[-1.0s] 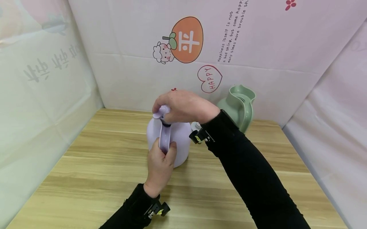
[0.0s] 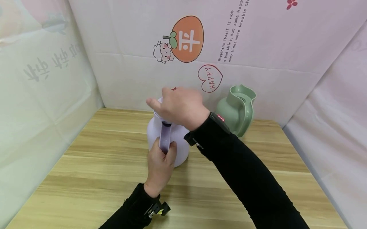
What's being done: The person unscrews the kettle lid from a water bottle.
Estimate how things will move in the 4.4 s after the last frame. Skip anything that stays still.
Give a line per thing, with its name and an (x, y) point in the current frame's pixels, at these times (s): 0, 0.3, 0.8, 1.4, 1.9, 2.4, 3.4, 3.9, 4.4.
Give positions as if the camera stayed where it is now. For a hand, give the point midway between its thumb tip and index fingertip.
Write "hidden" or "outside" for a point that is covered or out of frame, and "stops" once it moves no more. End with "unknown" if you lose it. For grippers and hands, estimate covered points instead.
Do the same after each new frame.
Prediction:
purple and white kettle lid: (165, 109) (164, 108) (165, 109) (165, 109) (165, 108) (168, 101) (184, 91) (196, 95) (201, 101)
left hand: (175, 146) (175, 146) (176, 145) (176, 144) (176, 144) (177, 142) (173, 145) (170, 142) (167, 140)
right hand: (166, 108) (164, 110) (168, 111) (163, 109) (162, 107) (166, 96) (190, 81) (207, 84) (211, 91)

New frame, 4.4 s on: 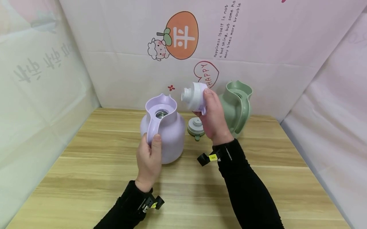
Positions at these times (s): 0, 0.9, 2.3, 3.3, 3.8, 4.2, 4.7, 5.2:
purple thermos kettle: (162, 130) (157, 126) (152, 122) (150, 120) (147, 117) (145, 116) (142, 113) (141, 111)
purple and white kettle lid: (196, 98) (193, 108) (186, 122) (185, 124) (182, 124) (180, 124) (178, 124) (175, 124)
left hand: (162, 138) (155, 132) (152, 127) (148, 123) (145, 120) (143, 118) (140, 114) (139, 110)
right hand: (206, 88) (204, 101) (192, 118) (189, 126) (187, 128) (184, 129) (181, 131) (178, 134)

